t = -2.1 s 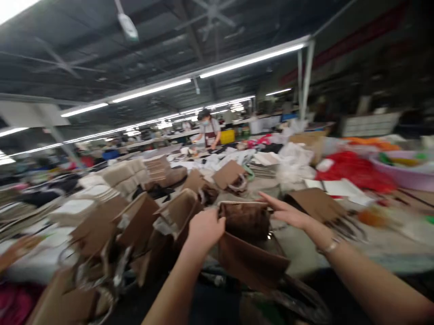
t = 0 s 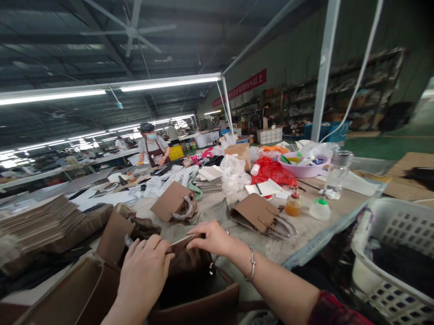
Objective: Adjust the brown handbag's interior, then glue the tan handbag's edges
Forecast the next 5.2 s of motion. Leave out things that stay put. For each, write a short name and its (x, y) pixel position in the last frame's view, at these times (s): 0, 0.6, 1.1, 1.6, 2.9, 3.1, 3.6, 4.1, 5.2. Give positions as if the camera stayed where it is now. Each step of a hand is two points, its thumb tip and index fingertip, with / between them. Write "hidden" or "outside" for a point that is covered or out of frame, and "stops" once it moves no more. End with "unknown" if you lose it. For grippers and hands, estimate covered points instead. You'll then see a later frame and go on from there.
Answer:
brown handbag with plastic-wrapped handles: (193, 284) (198, 290) (198, 290) (200, 293) (183, 304) (182, 319) (188, 319) (183, 318) (178, 306)
left hand: (172, 248)/(172, 250) (170, 255)/(165, 256) (168, 252)/(166, 260) (170, 251)/(164, 261) (159, 266)/(155, 253) (157, 273)/(158, 263) (162, 259)/(158, 263) (158, 266)/(156, 252) (149, 261)/(149, 262)
right hand: (191, 246)/(190, 236) (192, 243)/(190, 236) (192, 241)/(192, 239) (189, 241)/(194, 243) (175, 250)/(185, 248) (180, 250)/(191, 251) (181, 255)/(191, 253) (170, 257)/(180, 254) (161, 254)/(173, 253)

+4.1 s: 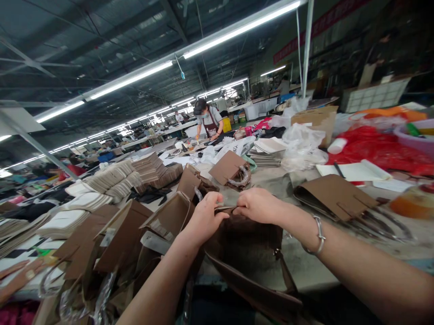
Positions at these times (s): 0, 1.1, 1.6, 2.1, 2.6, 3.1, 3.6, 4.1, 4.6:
brown handbag with plastic-wrapped handles: (248, 257) (242, 248) (243, 247) (244, 251) (253, 252) (251, 251) (243, 253) (247, 255) (241, 254)
left hand: (225, 214)/(223, 203) (218, 208)/(218, 209) (217, 206)/(216, 209) (219, 218)/(217, 202) (225, 208)/(227, 208) (222, 207)/(223, 209) (221, 211)/(224, 205) (217, 205)/(219, 208) (216, 206)/(213, 212)
right hand: (235, 211)/(242, 211) (227, 206)/(235, 209) (224, 208)/(233, 206) (228, 205)/(231, 207) (236, 207)/(240, 202) (235, 200)/(240, 202) (233, 201)/(234, 203) (228, 202)/(235, 201) (226, 204)/(228, 204)

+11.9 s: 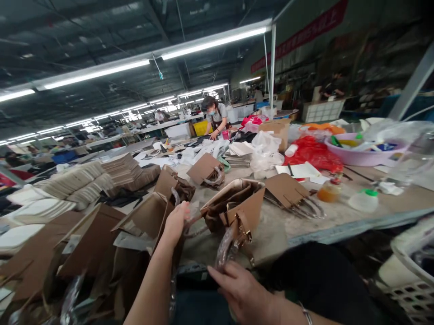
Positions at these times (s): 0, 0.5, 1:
left hand: (187, 203)/(190, 203) (209, 213)/(203, 200) (209, 215)/(204, 204)
right hand: (226, 288)/(207, 268) (238, 218)/(227, 209) (250, 212)/(244, 212)

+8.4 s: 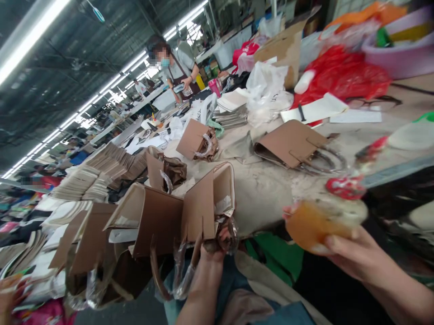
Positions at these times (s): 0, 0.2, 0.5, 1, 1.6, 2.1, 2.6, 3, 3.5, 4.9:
brown handbag with plastic-wrapped handles: (209, 208) (208, 206) (206, 208) (203, 211) (203, 204) (205, 205) (205, 210) (197, 201) (199, 196) (211, 190)
amber glue bottle with red nozzle: (324, 221) (272, 176) (279, 189) (308, 199) (366, 166) (364, 160) (362, 153) stops
right hand: (330, 229)/(304, 207) (263, 190)/(268, 175) (269, 206)/(274, 183) (295, 214)/(303, 191) (354, 175)/(364, 159) unknown

